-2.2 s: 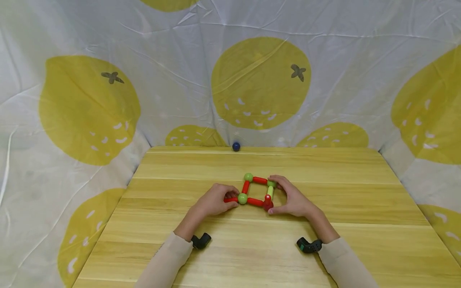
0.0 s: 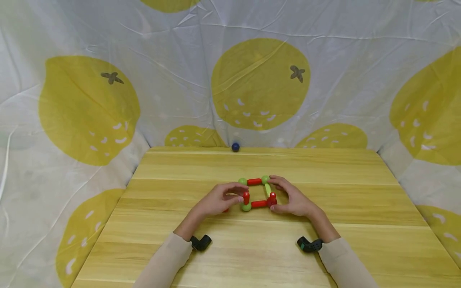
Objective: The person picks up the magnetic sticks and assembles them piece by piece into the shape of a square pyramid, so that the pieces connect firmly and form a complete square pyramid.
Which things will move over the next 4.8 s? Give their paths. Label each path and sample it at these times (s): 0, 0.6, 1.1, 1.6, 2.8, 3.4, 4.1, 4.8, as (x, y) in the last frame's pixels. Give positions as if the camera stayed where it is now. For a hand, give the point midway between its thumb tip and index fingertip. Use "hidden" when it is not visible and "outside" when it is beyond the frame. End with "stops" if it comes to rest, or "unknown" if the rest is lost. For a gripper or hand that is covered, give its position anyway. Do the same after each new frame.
red magnetic stick: (246, 198) (256, 202) (267, 200) (270, 198) (271, 197) (271, 196) (275, 196) (273, 178)
red magnetic stick: (221, 190) (221, 190) (221, 190) (221, 190) (237, 188) (245, 195) (250, 200) (263, 198)
left hand: (241, 194) (237, 192) (241, 200) (234, 196) (233, 189) (240, 195) (236, 190) (238, 194)
right hand: (264, 195) (266, 190) (272, 187) (267, 193) (266, 193) (266, 193) (267, 192) (270, 183)

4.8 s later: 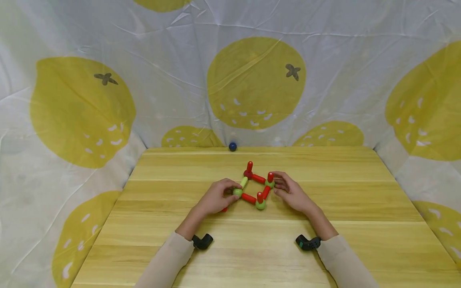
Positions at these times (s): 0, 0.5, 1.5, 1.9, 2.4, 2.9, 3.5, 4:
red magnetic stick: (270, 178) (267, 171) (266, 172) (266, 172) (267, 174) (265, 174) (262, 176) (259, 179)
red magnetic stick: (224, 210) (228, 204) (236, 193) (242, 193) (242, 194) (240, 194) (246, 191) (247, 190)
left hand: (236, 194) (237, 202) (232, 195) (238, 193) (234, 189) (236, 183) (242, 184) (244, 187)
right hand: (268, 182) (263, 188) (263, 189) (263, 190) (266, 188) (263, 186) (258, 185) (256, 186)

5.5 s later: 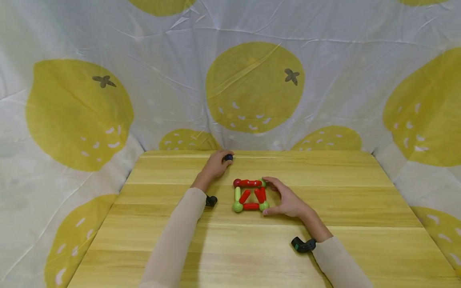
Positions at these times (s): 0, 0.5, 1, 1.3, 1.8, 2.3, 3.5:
blue magnetic ball: (229, 158) (236, 167) (249, 180) (252, 184) stops
left hand: (228, 158) (232, 167) (245, 182) (248, 185) (249, 185) (246, 186) (241, 191)

